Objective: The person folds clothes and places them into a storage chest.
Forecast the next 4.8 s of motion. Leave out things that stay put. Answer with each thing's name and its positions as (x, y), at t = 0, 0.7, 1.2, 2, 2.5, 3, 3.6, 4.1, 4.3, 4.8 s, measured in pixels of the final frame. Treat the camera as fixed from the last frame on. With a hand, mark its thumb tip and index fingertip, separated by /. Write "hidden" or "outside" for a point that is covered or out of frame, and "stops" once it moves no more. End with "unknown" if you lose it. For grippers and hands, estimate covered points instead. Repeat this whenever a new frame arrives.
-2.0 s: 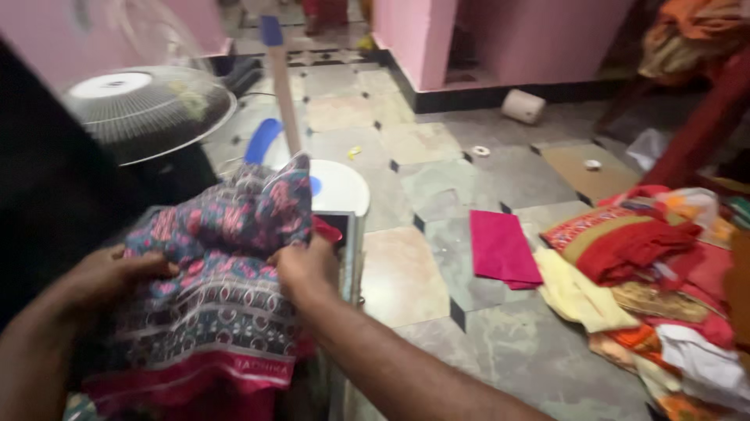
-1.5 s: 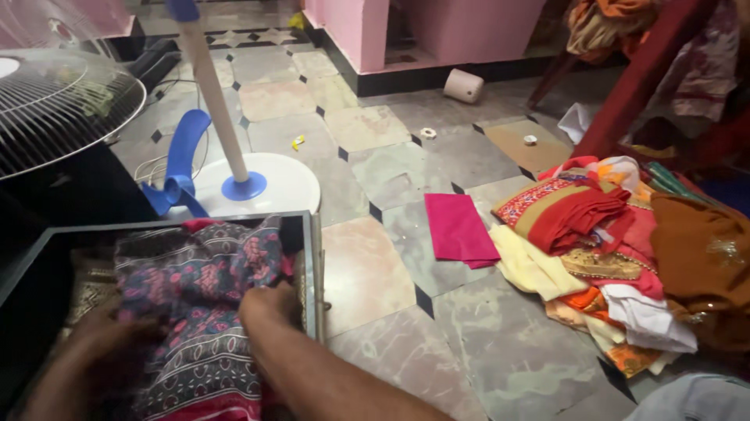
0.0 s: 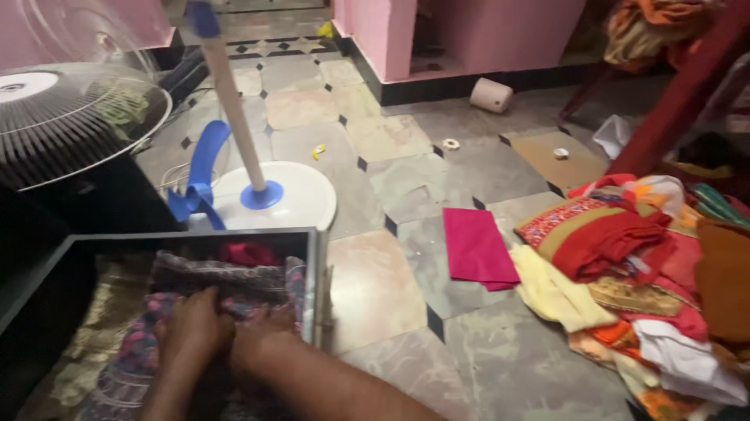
grey and pink floral saree: (205, 327) hidden hidden hidden (302, 297) stops
blue saree with red and gold border: (586, 234) (586, 234) (536, 221) (545, 255) (452, 283) (419, 298) (455, 295) (438, 301) (435, 300) (445, 287)
left hand: (230, 311)/(211, 288) (530, 260)/(522, 247) (534, 200)/(509, 195) (560, 231)/(552, 225) (424, 304)/(422, 306) (425, 357)/(417, 352) (517, 362)/(480, 318) (415, 293)/(415, 294) (423, 299)/(418, 302) (414, 277)/(429, 300)
right hand: (253, 383)/(242, 335) (582, 239)/(588, 229) (596, 244)/(614, 210) (631, 243)/(629, 243) (498, 333)/(506, 299) (438, 377)/(466, 357) (484, 301)/(474, 301) (491, 310)/(501, 318) (477, 371)/(507, 349) (439, 279)/(422, 285)

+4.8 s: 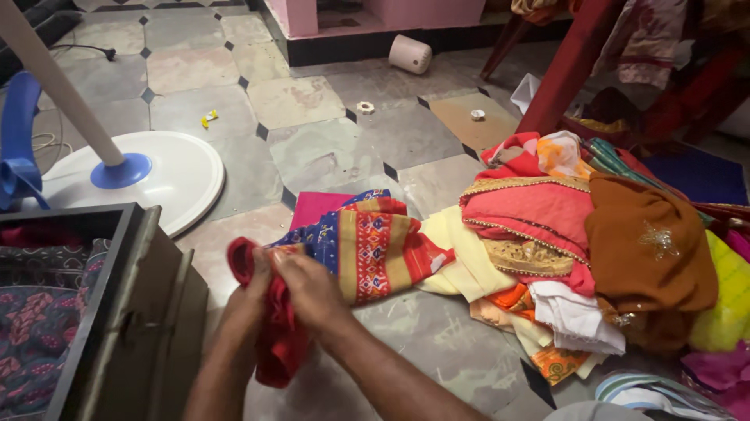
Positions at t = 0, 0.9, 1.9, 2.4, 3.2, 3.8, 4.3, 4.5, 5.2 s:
blue saree with red and gold border: (334, 263) (302, 260) (365, 240) (351, 241) (408, 149) (319, 196) (362, 309) (365, 302) (371, 299)
left hand: (258, 261)/(286, 284) (240, 239)/(232, 225) (332, 195)/(334, 198) (333, 170)/(347, 190) (398, 82)/(396, 69) (235, 169)/(243, 153) (247, 305)/(252, 298) (251, 332)/(251, 312) (270, 278)/(241, 298)
right hand: (277, 261)/(266, 269) (399, 257)/(417, 249) (362, 190)/(356, 189) (344, 188)/(335, 196) (473, 215)/(458, 237) (441, 268)/(419, 268) (457, 265)/(454, 267) (453, 275)/(456, 268) (462, 250)/(473, 237)

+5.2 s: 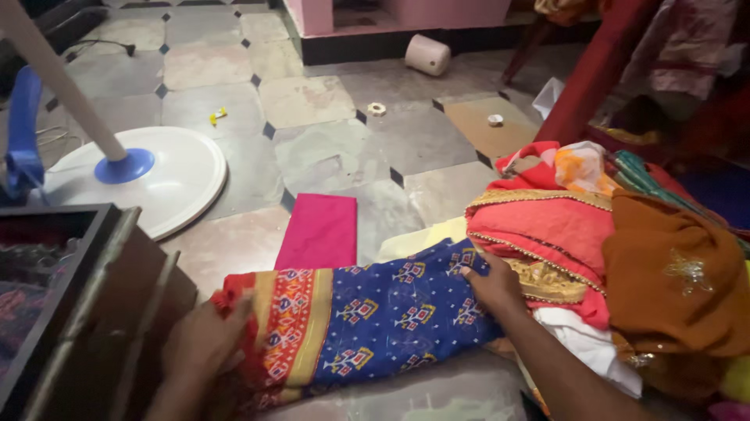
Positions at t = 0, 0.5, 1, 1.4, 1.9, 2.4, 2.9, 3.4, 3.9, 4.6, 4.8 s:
blue saree with red and gold border: (357, 322) (335, 325) (350, 339) (338, 324) (345, 317) (344, 319) (313, 338) (350, 316) (333, 330) (297, 331) (300, 341)
left hand: (247, 295)/(217, 313) (220, 358)/(199, 356) (354, 327)/(337, 295) (333, 324)/(302, 291) (331, 329)/(301, 300) (327, 329)/(280, 305) (393, 306)/(386, 304) (366, 354)/(329, 335) (342, 298)/(329, 306) (252, 330)/(255, 328) (261, 326)/(235, 324)
right hand: (461, 271)/(475, 257) (453, 277)/(466, 256) (372, 324)/(379, 298) (395, 303)/(410, 265) (343, 327)/(352, 294) (453, 277)/(468, 252) (428, 284)/(439, 263) (490, 257)/(494, 245) (374, 266)/(389, 249) (323, 320)/(331, 309) (337, 332)/(342, 304)

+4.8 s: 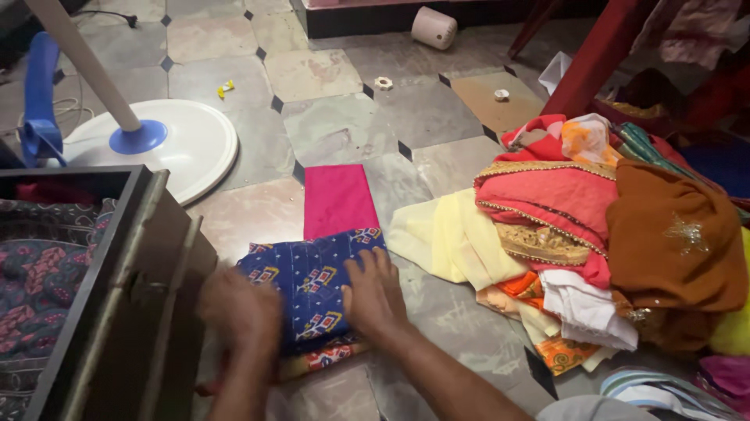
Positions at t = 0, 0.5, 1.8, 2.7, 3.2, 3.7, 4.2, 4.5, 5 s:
blue saree with red and gold border: (307, 298) (301, 300) (349, 292) (356, 288) (351, 291) stops
left hand: (268, 286)/(243, 285) (308, 306)/(248, 281) (349, 313)/(315, 270) (337, 292)/(324, 262) (338, 293)/(317, 264) (338, 293)/(317, 266) (341, 292)/(320, 264) (339, 293)/(318, 265) (352, 309)/(330, 274)
right hand: (343, 288)/(346, 262) (325, 303)/(336, 280) (347, 291)/(364, 256) (336, 285)/(338, 255) (352, 292)/(362, 256) (363, 266)/(381, 250) (364, 274)/(380, 239) (374, 285)/(388, 251) (356, 318)/(366, 280)

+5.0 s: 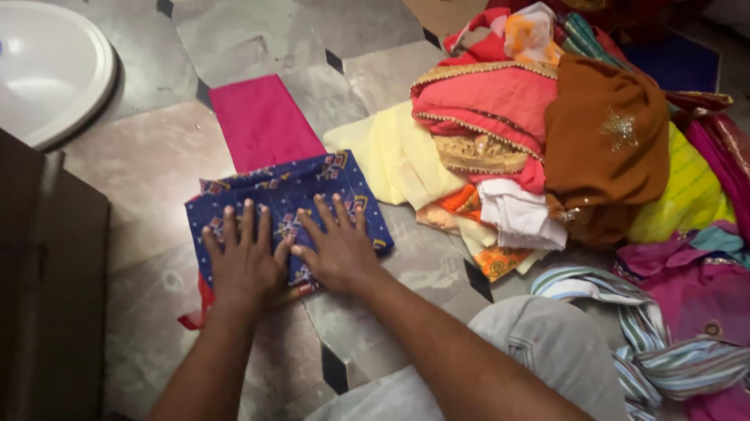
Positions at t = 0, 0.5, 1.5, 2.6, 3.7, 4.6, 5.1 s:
blue saree with red and gold border: (287, 222) (284, 230) (233, 209) outside outside outside outside
left hand: (290, 240)/(263, 205) (247, 241)/(195, 251) (174, 197)/(179, 185) outside outside outside outside
right hand: (294, 248)/(302, 208) (347, 217)/(361, 207) (326, 168)/(320, 174) outside outside outside outside

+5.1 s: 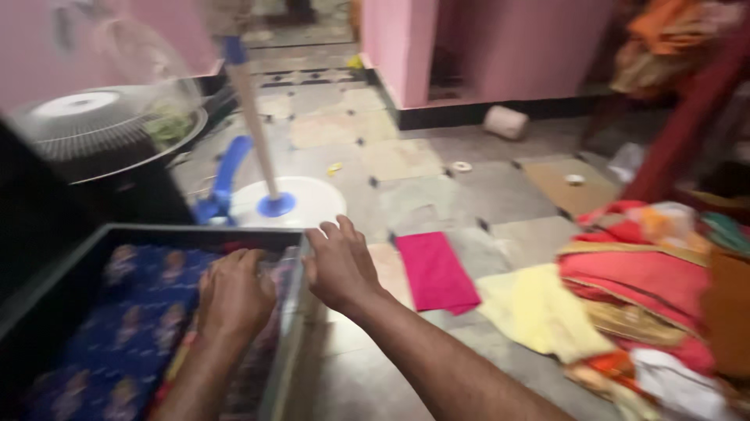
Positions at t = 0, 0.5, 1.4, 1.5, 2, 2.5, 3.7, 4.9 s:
brown saree with gold sequins: (729, 304) (729, 304) outside outside (653, 312) (531, 309) (521, 303) (514, 322)
white cloth: (680, 384) (680, 384) (680, 384) (680, 384) (578, 304) (507, 248) (575, 290) (600, 292)
coral saree with gold trim: (633, 292) (633, 292) (633, 292) (633, 292) (633, 292) (633, 292) (697, 286) (695, 298)
pale yellow cloth: (541, 310) (541, 310) (541, 310) (541, 310) (541, 310) (541, 310) (571, 228) (574, 233)
left hand: (262, 276)/(257, 255) (537, 320)/(536, 300) (616, 325)/(595, 311) (580, 312)/(555, 309) (450, 316)/(454, 323) (438, 306)/(417, 283) (494, 321)/(477, 295) (416, 345)/(388, 331)
right hand: (307, 260)/(309, 231) (615, 300)/(629, 276) outside (711, 298)/(713, 262) (484, 287)/(492, 259) (478, 256)/(474, 258) (584, 293)/(583, 273) (517, 299)/(534, 276)

